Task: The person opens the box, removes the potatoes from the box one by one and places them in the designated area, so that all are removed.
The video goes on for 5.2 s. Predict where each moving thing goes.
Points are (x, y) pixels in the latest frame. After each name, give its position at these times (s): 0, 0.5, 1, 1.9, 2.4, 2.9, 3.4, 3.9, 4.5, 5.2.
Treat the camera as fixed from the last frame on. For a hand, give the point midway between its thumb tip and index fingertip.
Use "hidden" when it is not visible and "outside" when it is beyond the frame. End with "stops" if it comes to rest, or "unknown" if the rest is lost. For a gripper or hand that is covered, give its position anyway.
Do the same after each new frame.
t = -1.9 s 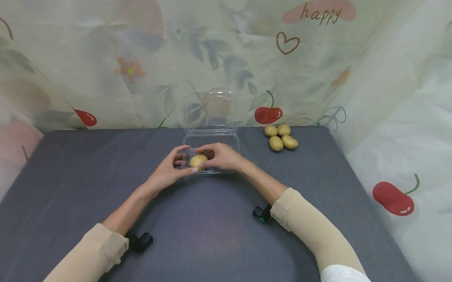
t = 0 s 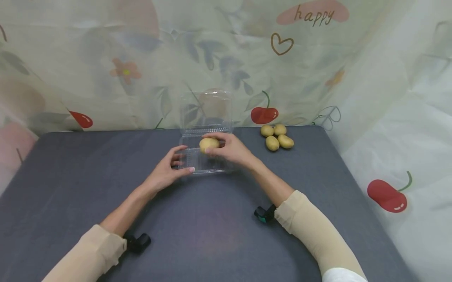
yellow potato: (209, 146) (216, 142) (229, 139) (246, 140) (254, 142) (263, 144) (273, 146) (279, 149) (284, 153) (287, 155)
right hand: (205, 144) (212, 141) (225, 138) (243, 138) (251, 140) (260, 141) (269, 144) (276, 146) (281, 150) (284, 152)

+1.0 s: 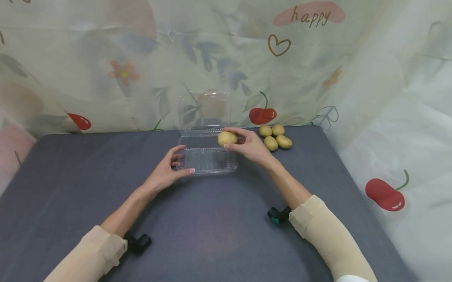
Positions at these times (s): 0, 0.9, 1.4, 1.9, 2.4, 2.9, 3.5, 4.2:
yellow potato: (227, 139) (244, 141) (252, 142) (262, 144) (271, 146) (278, 149) (283, 153) (285, 155)
right hand: (223, 138) (241, 139) (249, 140) (258, 141) (267, 144) (274, 146) (279, 150) (283, 152)

